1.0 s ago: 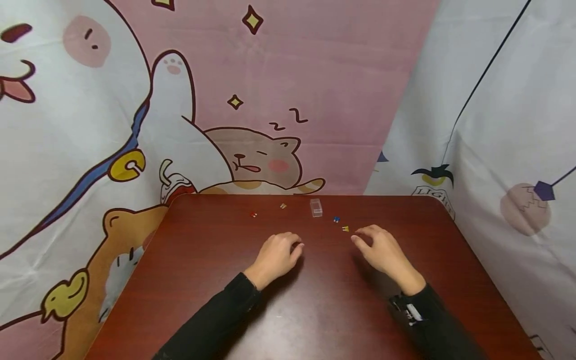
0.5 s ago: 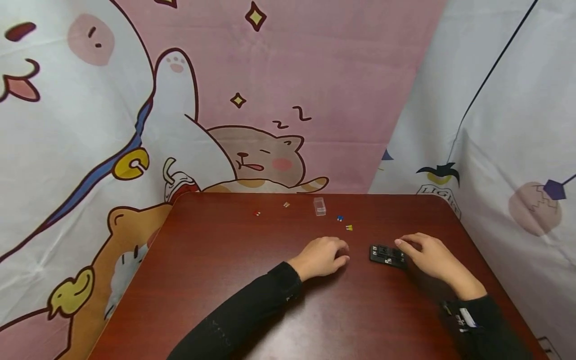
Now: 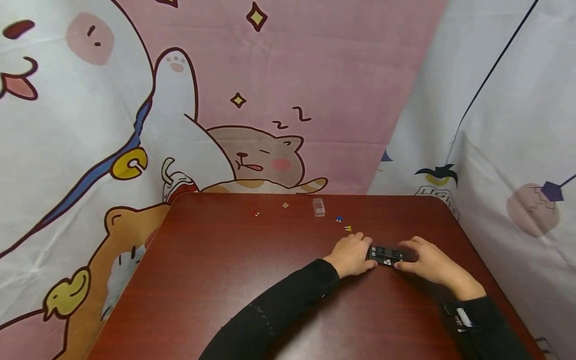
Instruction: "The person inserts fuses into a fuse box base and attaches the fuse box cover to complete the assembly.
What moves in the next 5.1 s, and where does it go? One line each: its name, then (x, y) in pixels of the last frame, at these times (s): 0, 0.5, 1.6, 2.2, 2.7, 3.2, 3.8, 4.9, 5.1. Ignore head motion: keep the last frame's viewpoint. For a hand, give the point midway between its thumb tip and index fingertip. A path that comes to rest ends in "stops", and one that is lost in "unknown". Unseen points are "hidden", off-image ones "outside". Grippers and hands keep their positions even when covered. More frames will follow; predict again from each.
black fuse box base: (387, 256) (389, 256) (368, 250) (326, 244) (312, 245) stops
left hand: (376, 256) (378, 256) (355, 251) (315, 246) (301, 248) stops
right hand: (398, 260) (396, 263) (374, 255) (334, 247) (319, 248) (318, 248) (329, 235) (350, 232) (350, 231)

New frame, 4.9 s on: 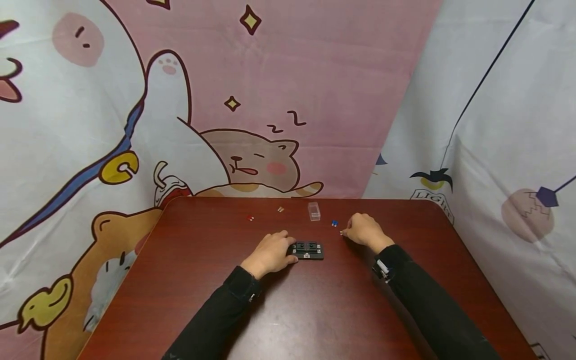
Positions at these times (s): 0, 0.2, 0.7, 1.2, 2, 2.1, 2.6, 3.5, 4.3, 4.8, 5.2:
yellow blade fuse: (343, 233) (343, 232) (343, 232) hidden hidden hidden (332, 226) (316, 234) (314, 240) stops
right hand: (346, 236) (346, 236) (347, 236) (346, 235) (344, 236) (343, 235) (333, 231) (315, 238) (313, 243) stops

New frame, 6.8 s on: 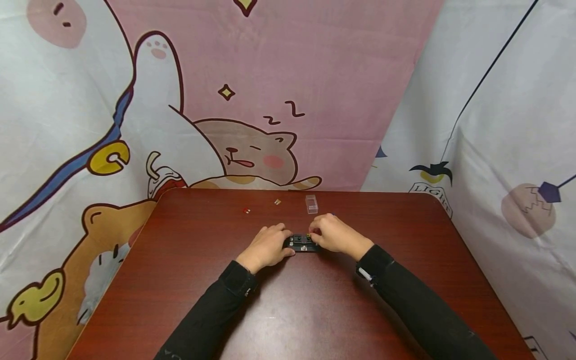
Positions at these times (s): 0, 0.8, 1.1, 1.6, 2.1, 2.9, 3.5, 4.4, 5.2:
right hand: (308, 237) (308, 238) (308, 238) (310, 236) (327, 219) (334, 213) (331, 217) stops

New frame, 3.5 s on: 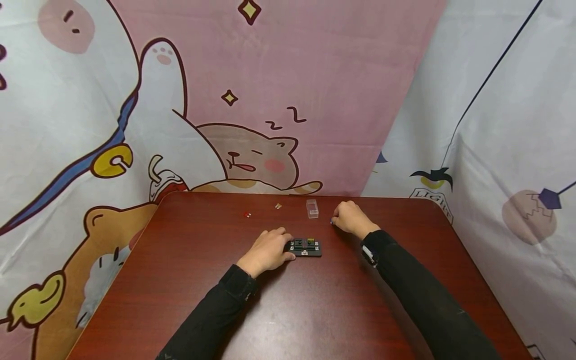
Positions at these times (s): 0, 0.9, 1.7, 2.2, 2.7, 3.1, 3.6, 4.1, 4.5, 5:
blue blade fuse: (332, 221) hidden hidden hidden (318, 228) (311, 236) (310, 243) stops
right hand: (332, 221) (333, 223) (334, 225) (329, 220) (319, 231) (311, 239) (308, 245) stops

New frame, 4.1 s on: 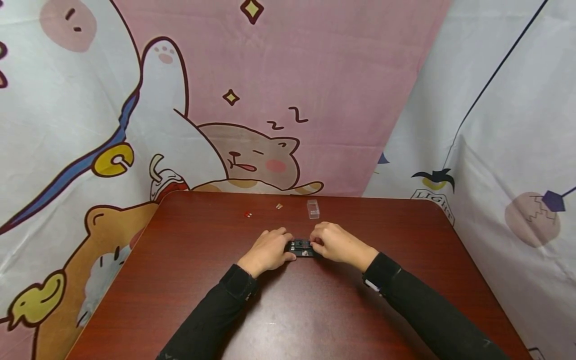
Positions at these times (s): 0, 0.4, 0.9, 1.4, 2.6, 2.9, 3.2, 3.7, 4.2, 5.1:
left hand: (294, 252) (294, 252) (294, 252) (294, 252) (294, 252) (294, 252) (294, 253) (294, 252) (294, 252) (276, 229)

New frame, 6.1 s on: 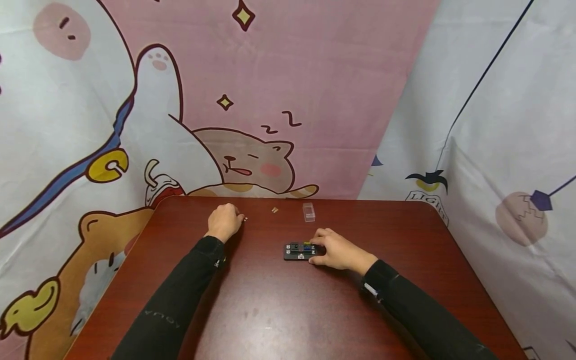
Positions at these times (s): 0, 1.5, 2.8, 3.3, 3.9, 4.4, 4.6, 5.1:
red blade fuse: (245, 218) hidden (276, 217) (292, 230) (296, 240) stops
left hand: (238, 218) (239, 220) (273, 220) (291, 232) (296, 241) stops

